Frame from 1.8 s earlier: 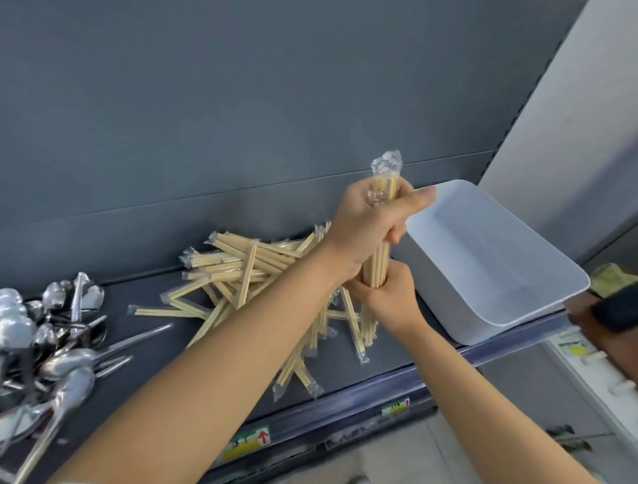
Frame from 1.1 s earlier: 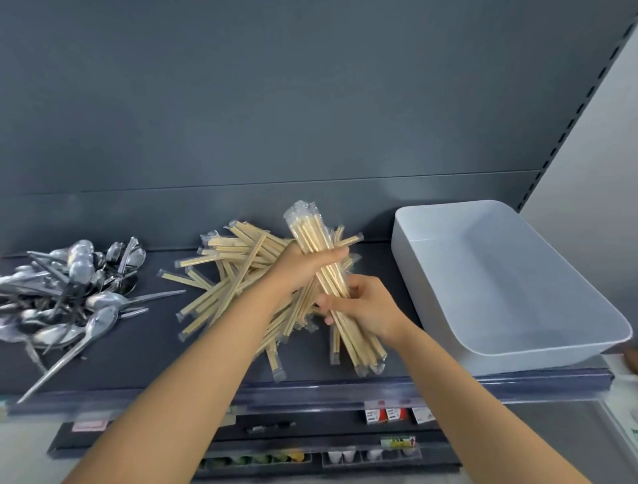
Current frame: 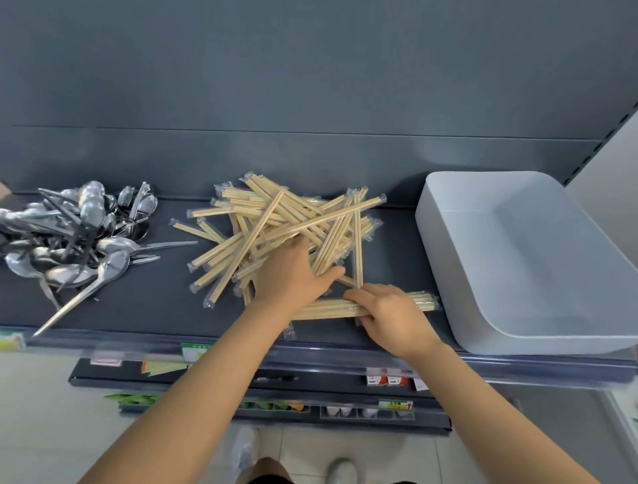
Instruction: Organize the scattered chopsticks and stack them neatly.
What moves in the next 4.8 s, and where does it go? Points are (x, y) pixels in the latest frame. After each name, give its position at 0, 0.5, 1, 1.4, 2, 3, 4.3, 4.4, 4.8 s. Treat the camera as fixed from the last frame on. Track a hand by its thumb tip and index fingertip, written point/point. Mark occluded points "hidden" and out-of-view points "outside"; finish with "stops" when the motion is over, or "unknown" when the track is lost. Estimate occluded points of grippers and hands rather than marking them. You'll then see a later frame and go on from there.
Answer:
bundle of wrapped chopsticks: (354, 307) (360, 314) (351, 316) (354, 303) (347, 241) (336, 250) (315, 304) (310, 303) (307, 314)
left hand: (343, 264)/(310, 245) (320, 255)/(328, 233) (317, 310)/(325, 289) (327, 312)/(319, 282) (387, 217)/(365, 157) (369, 200)/(355, 213) (265, 286)/(259, 273) (256, 287)/(254, 274) (248, 297)/(249, 297)
right hand: (367, 321)/(347, 301) (370, 321)/(354, 304) (366, 320)/(351, 281) (358, 311)/(361, 299) (309, 258)/(329, 212) (317, 272)/(322, 257) (327, 308)/(306, 265) (322, 307)/(302, 265) (321, 325)/(318, 305)

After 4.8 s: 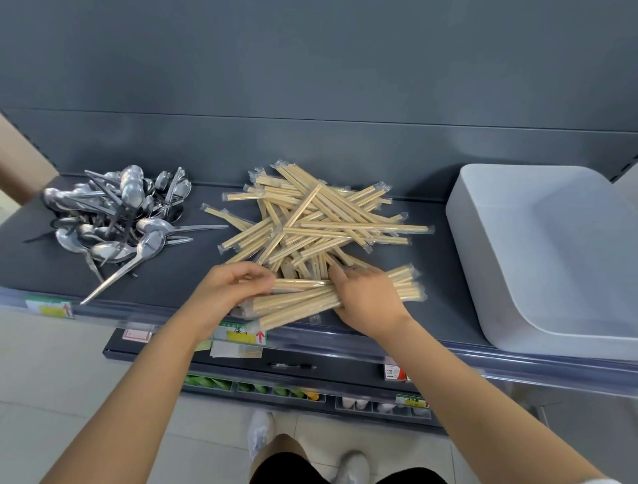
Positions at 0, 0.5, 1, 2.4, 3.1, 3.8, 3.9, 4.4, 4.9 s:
bundle of wrapped chopsticks: (334, 299) (354, 233) (377, 239) (342, 296) (328, 294) (284, 274) (292, 277) (314, 293) (325, 304)
few wrapped chopstick pairs: hidden hidden hidden (358, 226) (338, 235) (349, 237) (345, 241) hidden hidden
left hand: (279, 277)/(279, 279) (389, 201)/(367, 149) (418, 218)/(398, 132) (331, 310)/(312, 284) (323, 305)/(309, 283) (268, 277)/(268, 256) (275, 282)/(273, 260) (287, 318)/(281, 271) (304, 308)/(292, 273)
right hand: (346, 312)/(345, 292) (333, 257)/(339, 250) (331, 264)/(357, 220) (317, 322)/(332, 293) (334, 233)/(339, 218) (351, 230)/(344, 220) (347, 230)/(338, 221) (312, 270)/(307, 274) (307, 321)/(296, 297)

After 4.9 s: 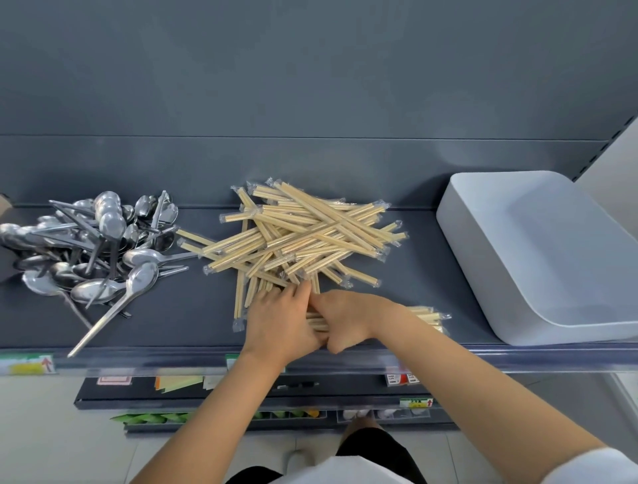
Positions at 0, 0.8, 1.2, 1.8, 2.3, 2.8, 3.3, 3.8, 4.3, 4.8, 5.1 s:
bundle of wrapped chopsticks: (344, 321) (343, 245) (321, 255) (347, 309) (368, 310) (367, 310) (359, 308) (326, 300) (331, 298) (343, 302) (339, 306)
small bunch of wrapped chopsticks: (327, 215) (327, 215) (327, 215) (327, 215) (327, 215) (327, 215) (326, 213) (316, 212) (333, 203) hidden hidden
left hand: (322, 328)/(305, 294) (368, 227)/(358, 165) (325, 204)/(320, 187) (314, 327)/(308, 292) (344, 336)/(328, 298) (346, 329)/(333, 297) (354, 324)/(326, 298) (331, 311)/(313, 293) (329, 310)/(312, 283) (319, 329)/(262, 263) (330, 326)/(302, 287)
right hand: (329, 342)/(314, 318) (314, 245)/(316, 207) (299, 267)/(306, 254) (322, 329)/(334, 295) (344, 323)/(354, 297) (347, 325)/(337, 289) (350, 226)/(354, 214) (305, 208)/(317, 199) (327, 200)/(314, 189) (335, 306)/(333, 288) (322, 315)/(319, 287)

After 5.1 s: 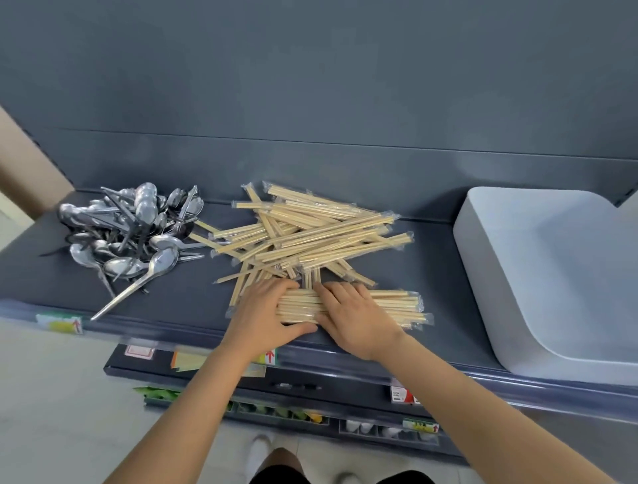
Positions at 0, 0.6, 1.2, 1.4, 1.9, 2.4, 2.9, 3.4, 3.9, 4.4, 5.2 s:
small bunch of wrapped chopsticks: (334, 234) (334, 234) (334, 234) (333, 233) (345, 235) (333, 275) (325, 297) (345, 296) hidden hidden hidden
left hand: (320, 325)/(301, 285) (320, 328)/(310, 285) (321, 321)/(320, 282) (317, 323)/(310, 289) (317, 320)/(309, 292) (319, 327)/(292, 274) (321, 335)/(268, 262) (318, 330)/(266, 261) (321, 330)/(257, 252) (318, 319)/(232, 252) (330, 337)/(306, 296)
right hand: (315, 314)/(319, 287) (370, 281)/(371, 273) (355, 279)/(360, 266) (357, 254)/(339, 216) (369, 234)/(351, 222) (360, 277)/(352, 266) (326, 350)/(338, 289) (345, 303)/(367, 291) (358, 293)/(358, 294) (311, 327)/(322, 290) (324, 332)/(333, 303)

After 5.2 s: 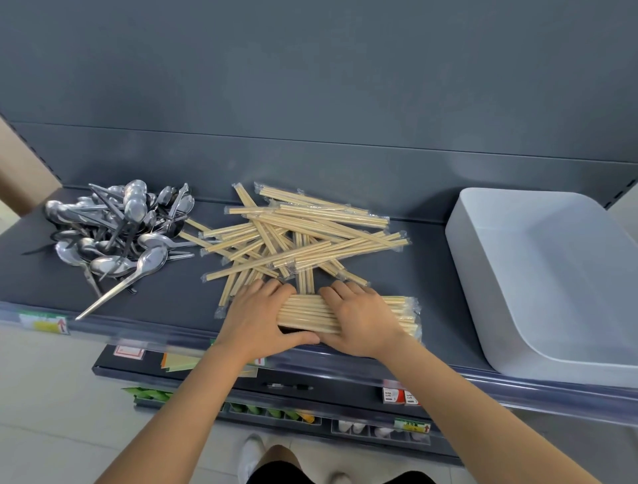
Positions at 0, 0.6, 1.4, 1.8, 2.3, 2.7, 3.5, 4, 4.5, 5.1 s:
bundle of wrapped chopsticks: (331, 313) (330, 307) (326, 304) (330, 309) (333, 321) (344, 335) (344, 335) (337, 317) (325, 315) (326, 313)
handful of wrapped chopsticks: (316, 223) (313, 218) (328, 210) (346, 254) (367, 223) (401, 215) (374, 277) hidden hidden hidden
left hand: (320, 337)/(296, 296) (315, 322)/(303, 286) (315, 318)/(299, 288) (318, 329)/(279, 261) (319, 347)/(283, 254) (270, 234)/(325, 237) (319, 286)/(325, 269) (290, 306)/(295, 298) (304, 348)/(307, 275) (301, 330)/(307, 286)
right hand: (314, 333)/(324, 303) (329, 230)/(327, 218) (325, 211)/(320, 201) (328, 257)/(326, 237) (367, 233)/(372, 229) (400, 156)/(408, 180) (380, 231)/(360, 250) (345, 340)/(339, 274) (349, 342)/(338, 293) (324, 333)/(330, 286)

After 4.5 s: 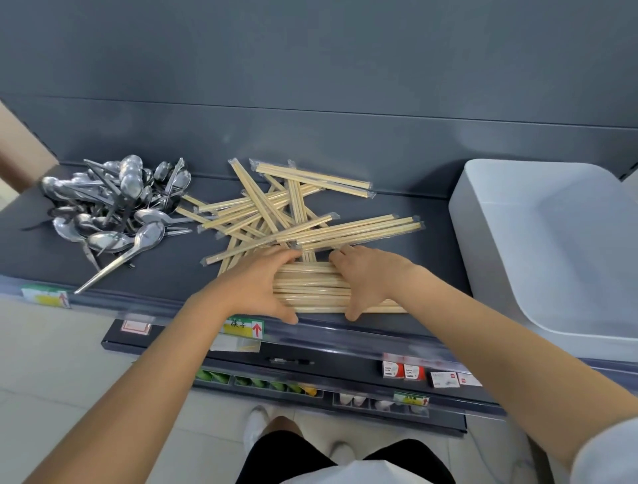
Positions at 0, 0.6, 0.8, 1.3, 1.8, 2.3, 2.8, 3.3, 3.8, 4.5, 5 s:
bundle of wrapped chopsticks: (319, 287) (321, 285) (320, 283) (321, 276) (317, 270) (301, 268) (297, 275) (303, 277) stops
few wrapped chopstick pairs: (359, 232) (359, 232) (359, 232) (351, 230) (359, 231) (316, 255) hidden hidden hidden hidden hidden
single wrapped chopstick pair: (271, 239) (271, 239) (271, 239) (271, 239) (271, 239) (271, 239) (281, 240) (296, 249) (306, 252) (311, 249) (312, 235)
left hand: (300, 322)/(305, 249) (298, 305)/(304, 261) (302, 306)/(301, 264) (315, 302)/(307, 255) (316, 300)/(304, 251) (311, 304)/(269, 234) (307, 295)/(278, 235) (308, 304)/(299, 247) (308, 305)/(299, 254) (311, 305)/(298, 255) (311, 303)/(290, 240)
right hand: (346, 317)/(335, 268) (321, 307)/(328, 262) (316, 308)/(332, 268) (361, 239)/(356, 218) (351, 231)/(352, 227) (299, 265)/(327, 261) (293, 283)/(313, 251) (368, 268)/(392, 253) (336, 268)/(351, 269) (329, 249)/(332, 246) (365, 255)/(358, 251)

